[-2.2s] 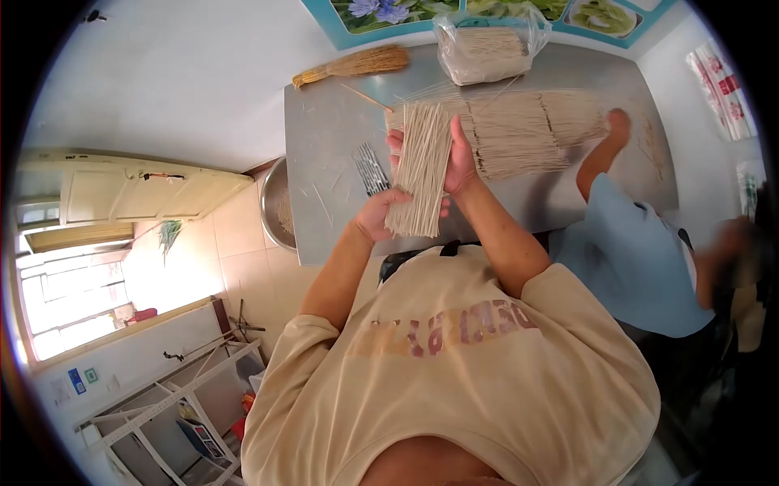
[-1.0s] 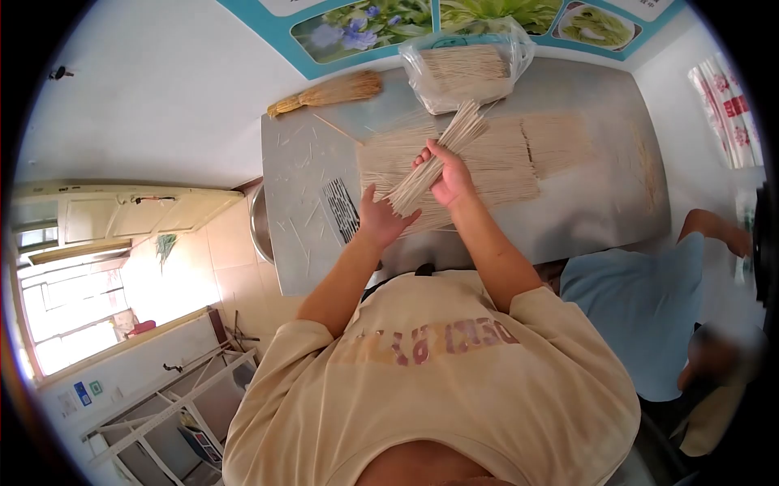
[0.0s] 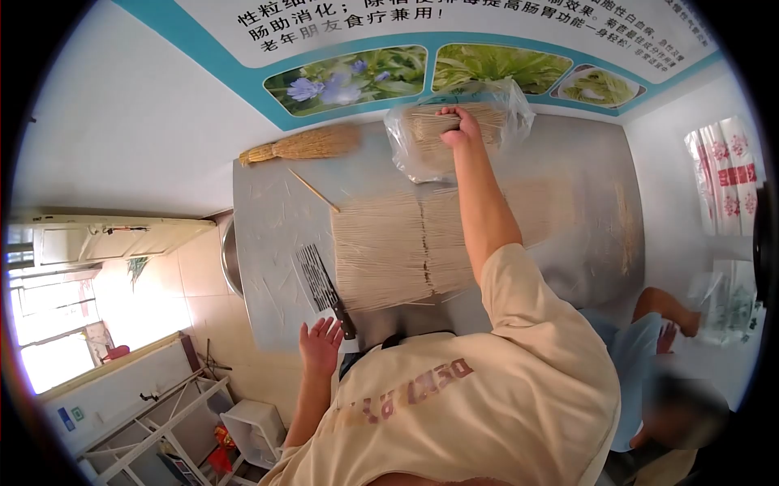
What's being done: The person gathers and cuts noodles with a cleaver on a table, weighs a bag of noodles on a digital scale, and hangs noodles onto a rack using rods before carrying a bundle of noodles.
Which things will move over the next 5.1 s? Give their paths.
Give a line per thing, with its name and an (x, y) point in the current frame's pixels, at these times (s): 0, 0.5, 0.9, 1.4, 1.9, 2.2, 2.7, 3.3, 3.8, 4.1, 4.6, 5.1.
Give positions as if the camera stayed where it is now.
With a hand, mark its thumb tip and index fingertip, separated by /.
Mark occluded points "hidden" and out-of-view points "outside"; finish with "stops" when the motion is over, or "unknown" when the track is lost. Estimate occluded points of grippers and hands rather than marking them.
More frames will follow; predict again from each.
clear plastic bag of noodles: (448, 136) (448, 136) (453, 135) (446, 141) (447, 141) (445, 142) (447, 142) (447, 141) (464, 119) (474, 133) (474, 150) (474, 150)
left hand: (306, 323)/(325, 319) (362, 211)/(356, 205) (402, 125)/(390, 130) (389, 132)/(392, 135) (388, 138)/(393, 142) (386, 135)/(391, 138) (392, 135)/(395, 137) (392, 116)/(399, 118) (419, 45)/(424, 47) (422, 94)/(426, 96) (411, 127)/(409, 128) (340, 339)/(330, 327)
right hand: (453, 105)/(452, 108) (497, 135)/(499, 127) (523, 114)/(530, 112) (478, 110)/(476, 109) (417, 131)/(420, 132) (414, 130)/(418, 129) (424, 127)/(427, 128) (507, 120)/(518, 120) (564, 52)/(565, 64) (562, 87)/(563, 96) (557, 130)/(569, 129) (411, 314)/(412, 315)

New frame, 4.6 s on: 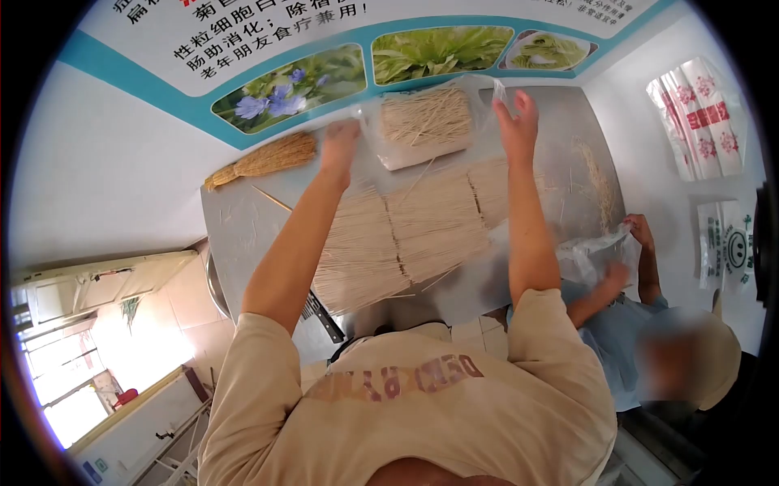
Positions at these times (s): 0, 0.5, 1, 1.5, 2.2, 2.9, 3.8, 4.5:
cleaver with black handle: (319, 312) (319, 312) (298, 312) (280, 335) (399, 359) (381, 300) stops
bundle of noodles: hidden hidden hidden hidden hidden (342, 250) (355, 291) (370, 310)
left hand: (356, 124)/(354, 126) (329, 344)/(317, 335) (314, 380)/(303, 373) (289, 357)/(287, 350) (352, 298)/(346, 278) (323, 255)/(325, 245) (338, 269)/(340, 250) (350, 230)/(347, 214)
right hand: (504, 99)/(517, 96) (391, 308)/(393, 309) (329, 341)/(341, 323) (313, 349)/(320, 348) (413, 396)/(420, 393) (398, 338)/(405, 337) (350, 275)/(350, 278) (363, 301)/(365, 300)

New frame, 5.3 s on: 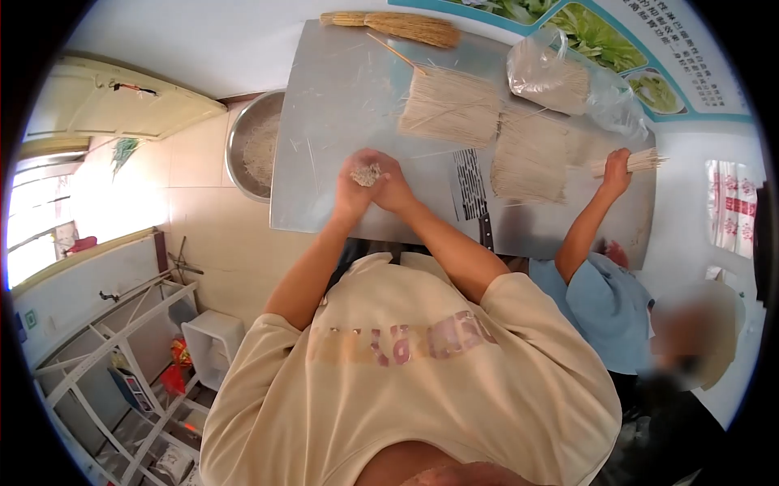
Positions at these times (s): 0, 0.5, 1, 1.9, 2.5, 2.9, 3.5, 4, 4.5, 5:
bundle of noodles: (368, 175) (395, 167) (385, 164) (362, 145) (402, 108) (382, 155) (410, 140) (423, 125) (426, 160) (470, 151)
left hand: (388, 177)/(375, 154) (413, 200)/(418, 196) (372, 220)/(389, 211) (373, 155)/(382, 110) (404, 158)/(396, 135) (373, 186)/(402, 183) (346, 146)/(388, 160) (385, 173)/(380, 142) (408, 196)/(436, 199) (448, 173)/(456, 189)
right hand: (359, 178)/(361, 165) (432, 151)/(407, 170) (373, 159)/(370, 156) (348, 158)/(347, 135) (399, 62)/(401, 66) (437, 105)/(365, 110) (413, 112)/(415, 108) (411, 105)/(415, 109) (508, 139)/(428, 103) (474, 127)/(464, 127)

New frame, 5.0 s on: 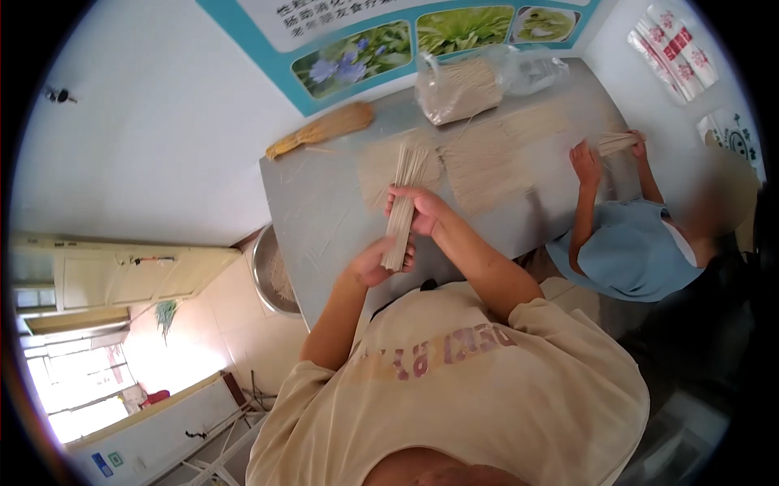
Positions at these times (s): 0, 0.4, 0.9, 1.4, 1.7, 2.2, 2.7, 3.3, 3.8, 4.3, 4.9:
clear plastic bag of noodles: (460, 89) (460, 89) (460, 89) (454, 87) (454, 83) (463, 78) (464, 79) (476, 94) (379, 190) (310, 414) outside
bundle of noodles: (403, 207) (431, 165) (488, 34) (455, 71) hidden hidden hidden hidden hidden hidden hidden
left hand: (395, 233)/(412, 239) (385, 199)/(414, 193) (435, 74)/(421, 84) (417, 47)/(423, 51) (419, 39)/(425, 43) (416, 26)/(423, 34) outside/(396, 5) (461, 19)/(465, 42) (397, 144)/(395, 152) (276, 462)/(282, 439) outside
right hand: (394, 187)/(389, 192) (422, 151)/(424, 149) (471, 32)/(474, 34) (465, 76)/(457, 66) (476, 62)/(469, 45) (512, 23)/(519, 33) outside/(520, 1) (488, 25)/(493, 37) (412, 153)/(398, 146) (262, 450)/(270, 452) outside

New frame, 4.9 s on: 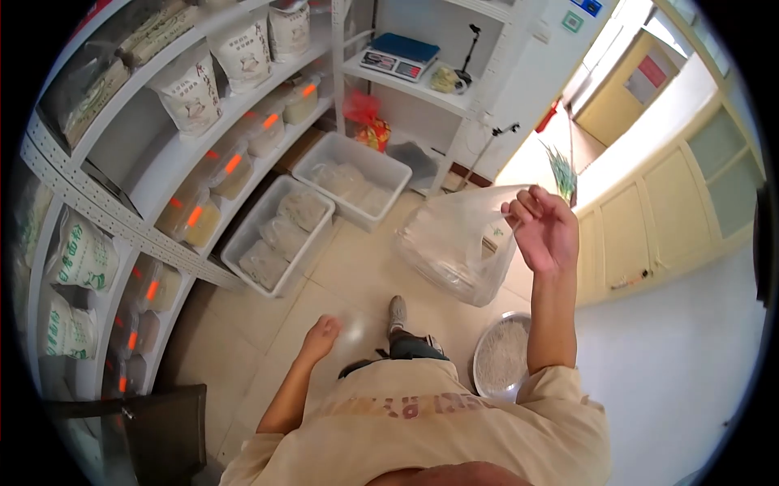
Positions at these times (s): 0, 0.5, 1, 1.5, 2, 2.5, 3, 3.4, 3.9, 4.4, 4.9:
clear plastic bag of noodles: (456, 245) (417, 77) (393, 44) (405, 30) (407, 25) (403, 34) stops
left hand: (336, 324)/(334, 323) (327, 353)/(326, 358) (303, 210)/(306, 213) (361, 219)/(362, 225) (360, 210)/(363, 215) (361, 225)/(361, 229) (353, 217)/(355, 221) (354, 210)/(356, 214) (363, 205)/(363, 210) (369, 220)/(366, 224) (358, 206)/(359, 210)
right hand: (543, 192)/(545, 204) (441, 27)/(444, 28) (418, 2)/(415, 2) outside outside outside/(406, 2) (430, 10)/(430, 11) (425, 9)/(427, 7) (409, 28)/(409, 30) stops

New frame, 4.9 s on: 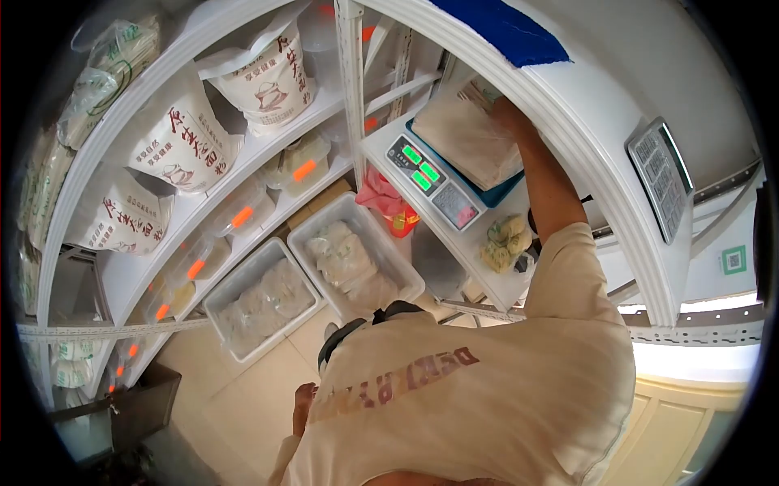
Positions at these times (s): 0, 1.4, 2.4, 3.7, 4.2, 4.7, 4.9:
small bunch of noodles: hidden (477, 97) (478, 109) (333, 279) (255, 327) (266, 391) (275, 405)
left hand: (313, 382)/(315, 381) (313, 381)/(315, 382) (310, 381)/(313, 382) (312, 239)/(328, 232) (239, 309)/(243, 314) (246, 381)/(250, 383) (253, 397)/(258, 398)
right hand: (495, 109)/(500, 105) (485, 111)/(496, 110) (487, 121)/(493, 124) (343, 280)/(320, 275) (522, 108)/(529, 104) (478, 71)/(504, 58) (484, 64)/(491, 56)

